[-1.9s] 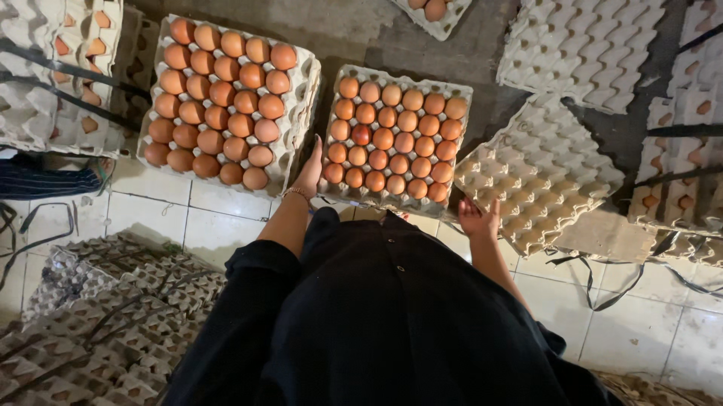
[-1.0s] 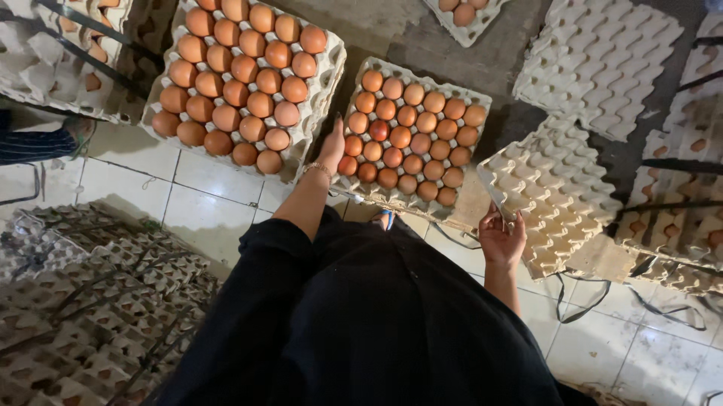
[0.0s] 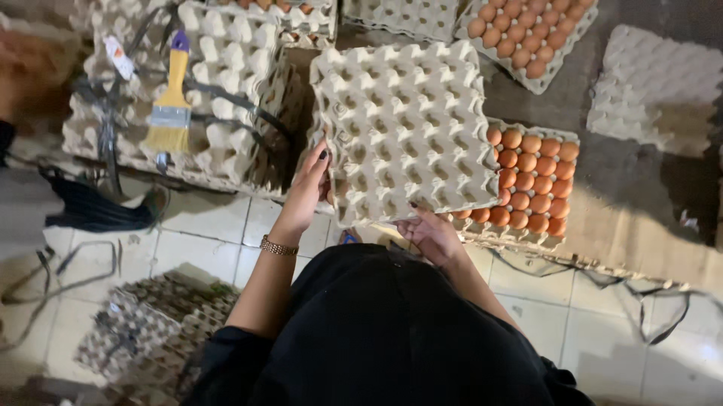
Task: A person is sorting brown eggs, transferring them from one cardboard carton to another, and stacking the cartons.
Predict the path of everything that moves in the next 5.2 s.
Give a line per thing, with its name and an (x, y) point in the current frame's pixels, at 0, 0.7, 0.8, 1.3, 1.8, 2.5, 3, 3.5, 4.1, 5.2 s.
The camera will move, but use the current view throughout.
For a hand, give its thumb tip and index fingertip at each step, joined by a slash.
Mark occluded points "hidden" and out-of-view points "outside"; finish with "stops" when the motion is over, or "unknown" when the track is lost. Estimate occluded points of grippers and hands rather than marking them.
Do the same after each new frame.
gray cardboard egg tray: (404, 130) (368, 129) (369, 134) (375, 135) (372, 144) stops
brown egg: (461, 210) (461, 210) (461, 210) (461, 210) (461, 210) (461, 210) (461, 210) (463, 208) (466, 207) (421, 217)
brown egg: (556, 227) (556, 227) (556, 227) (556, 227) (556, 227) (556, 227) (556, 227) (547, 229) hidden (447, 195)
left hand: (323, 163)/(322, 148) (312, 146)/(304, 111) (309, 145)/(304, 112) (304, 149)/(293, 118) (310, 151)/(299, 121) (379, 223)/(336, 216) (412, 216)/(392, 200) (449, 222)/(465, 205) (469, 200)/(474, 201) (432, 242)/(421, 214)
right hand: (417, 217)/(414, 221) (409, 231)/(407, 233) (420, 225)/(413, 234) (421, 227)/(437, 205) (424, 228)/(431, 212) (456, 112)/(440, 87) (505, 190)/(503, 178) (541, 241)/(551, 227) (533, 237)/(539, 215) (444, 216)/(447, 186)

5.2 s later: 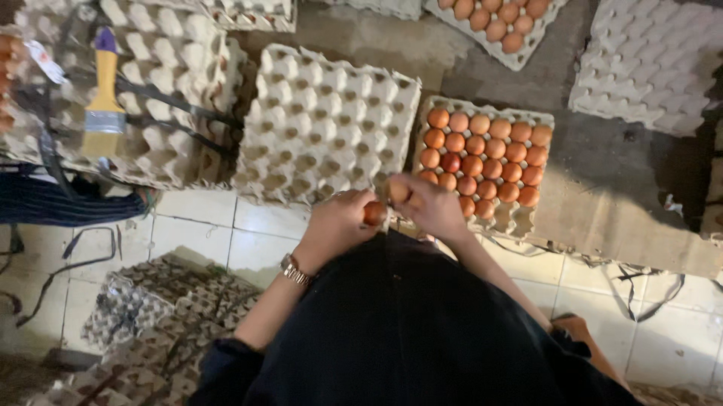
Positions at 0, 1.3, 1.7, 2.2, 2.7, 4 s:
brown egg: (396, 191) hidden (396, 153) stops
brown egg: (464, 205) (464, 205) (461, 206) (452, 144) (403, 102) (403, 102)
brown egg: (485, 209) (485, 209) (485, 209) (485, 209) hidden (378, 97)
left hand: (384, 237)/(374, 208) (394, 159)/(402, 141) (403, 145)/(409, 136) (375, 166)/(361, 144) (378, 167)/(367, 147) (374, 163)/(357, 141)
right hand: (397, 211)/(399, 180) (417, 175)/(423, 164) (458, 220)/(466, 212) (446, 169)/(457, 150) (434, 137)/(443, 120) (376, 112)/(366, 89)

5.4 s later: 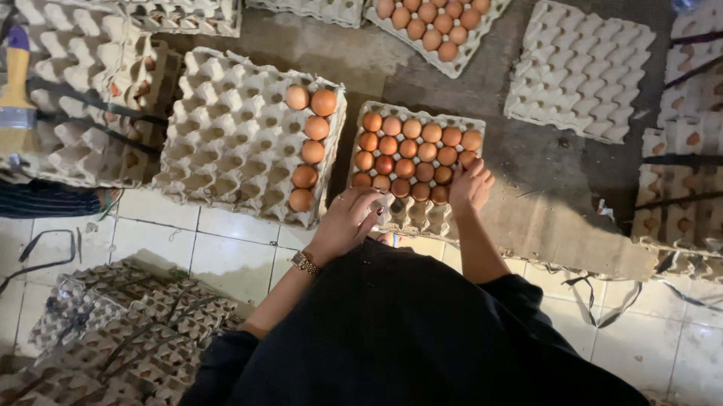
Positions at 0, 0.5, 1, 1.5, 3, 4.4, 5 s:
brown egg: (463, 176) (445, 169) (424, 162) (298, 111) (288, 121) stops
brown egg: (471, 140) (471, 140) (471, 140) (471, 140) (471, 137) (278, 172) (278, 172)
left hand: (379, 219)/(385, 201) (342, 212)/(344, 195) (211, 160)/(215, 145) (260, 170)/(265, 149) (290, 149)/(284, 117) (251, 165)/(246, 137) (252, 168)/(243, 138)
right hand: (456, 166)/(484, 161) (467, 174)/(490, 167) (428, 171)/(447, 159) (297, 128)/(327, 123) (464, 139)/(479, 131) (353, 183)/(362, 176) (369, 179)/(375, 175)

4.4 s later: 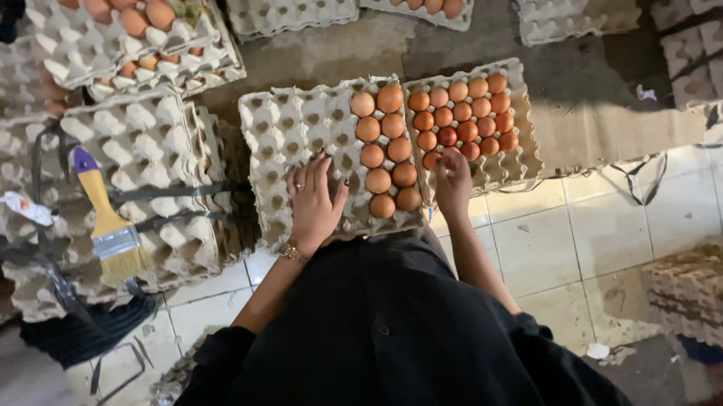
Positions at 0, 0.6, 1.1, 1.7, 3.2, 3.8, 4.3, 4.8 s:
brown egg: (432, 161) (433, 152) (427, 142) (338, 102) (336, 109) stops
brown egg: (419, 100) (419, 100) (419, 100) (419, 100) (419, 100) (419, 100) (432, 99) (457, 115)
right hand: (438, 163)/(442, 153) (441, 154)/(444, 149) (422, 153)/(436, 137) (346, 125)/(351, 104) (417, 109)/(429, 88) (405, 105)/(433, 90) (429, 107)/(444, 103) (469, 96)/(457, 101)

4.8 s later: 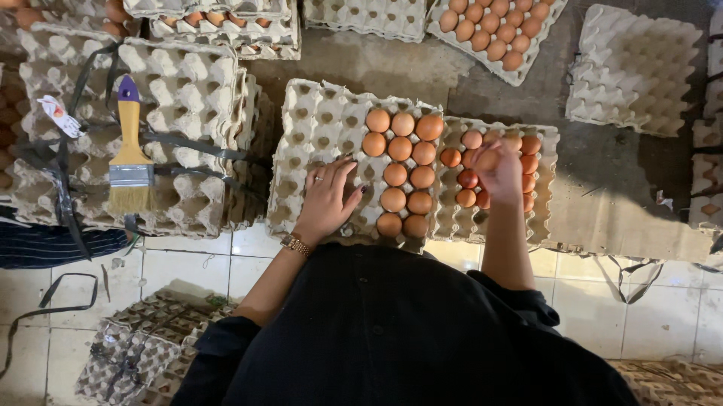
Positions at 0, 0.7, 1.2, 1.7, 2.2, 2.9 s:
brown egg: (487, 160) (431, 153) (372, 168) stops
brown egg: (451, 158) (452, 168) (408, 181) (367, 193) stops
brown egg: (465, 197) (465, 197) (465, 197) (465, 197) (465, 196) (371, 224)
left hand: (364, 195)/(357, 170) (362, 191)/(353, 165) (357, 193)/(349, 160) stops
right hand: (503, 146)/(490, 147) (428, 167)/(447, 148) (372, 204)/(372, 180) (371, 210)/(372, 198) (460, 203)/(479, 203) (371, 243)/(374, 219)

